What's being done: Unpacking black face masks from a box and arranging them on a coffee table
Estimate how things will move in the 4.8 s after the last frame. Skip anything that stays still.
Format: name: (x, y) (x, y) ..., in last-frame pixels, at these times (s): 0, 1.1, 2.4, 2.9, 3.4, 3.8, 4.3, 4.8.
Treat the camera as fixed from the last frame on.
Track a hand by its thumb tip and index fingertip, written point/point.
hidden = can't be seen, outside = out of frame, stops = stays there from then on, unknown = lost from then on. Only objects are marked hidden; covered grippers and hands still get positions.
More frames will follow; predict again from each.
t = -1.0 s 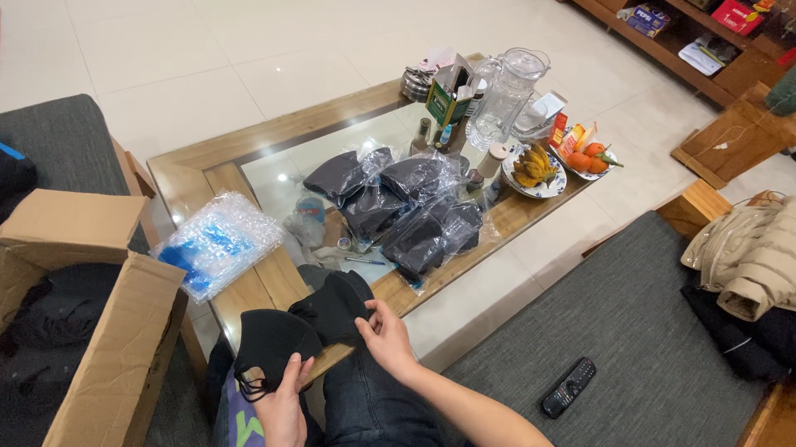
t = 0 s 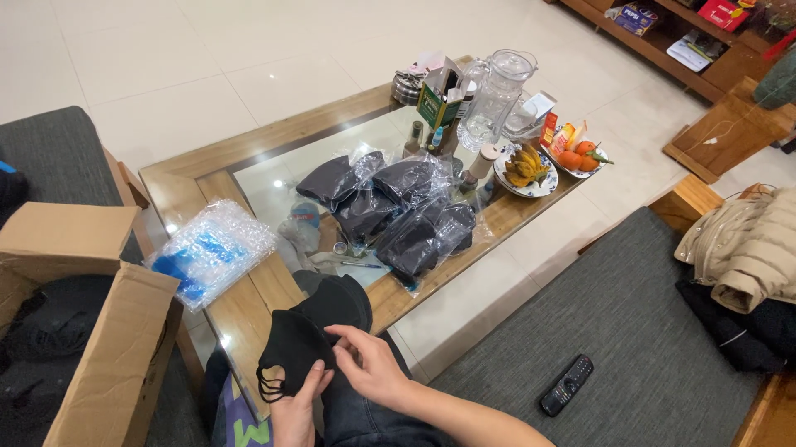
stack of black face masks: (336, 304) (336, 304) (333, 315) (336, 311) (338, 309) (324, 319) (329, 318) (337, 320)
black face mask: (294, 349) (297, 352) (281, 354) (296, 348) (299, 348) (326, 315) hidden hidden
black face mask: hidden (309, 337) (335, 313) hidden hidden hidden hidden hidden
left hand: (322, 364)/(304, 346) (321, 364)/(312, 350) (301, 367)/(283, 353) (316, 365)/(304, 353) (321, 366)/(315, 361) (281, 365)/(268, 353) (312, 339)/(305, 316) (325, 335)/(307, 292)
right hand: (338, 349)/(326, 332) (332, 357)/(327, 352) (359, 325)/(367, 317) (358, 326)/(356, 314) (330, 359)/(335, 357) (350, 328)/(358, 328) (355, 325)/(367, 292) (347, 342)/(353, 318)

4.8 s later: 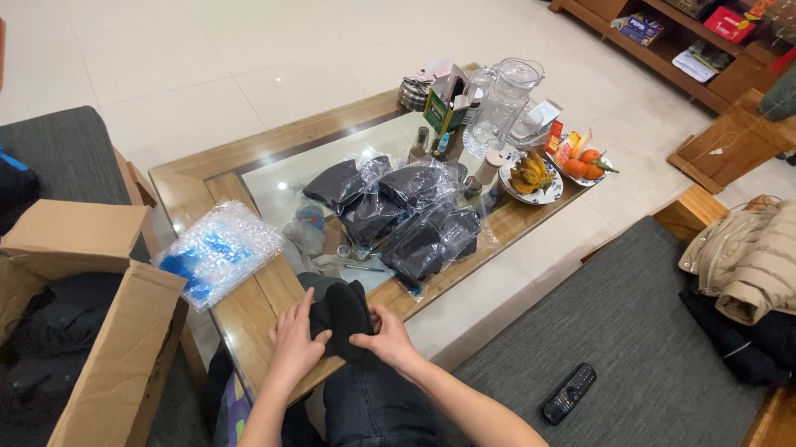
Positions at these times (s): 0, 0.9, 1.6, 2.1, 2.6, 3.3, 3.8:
left hand: (329, 333)/(311, 290) (334, 342)/(342, 305) (337, 339)/(348, 299) (350, 343)/(344, 296) (332, 343)/(350, 297) (340, 343)/(348, 294) (333, 348)/(347, 295)

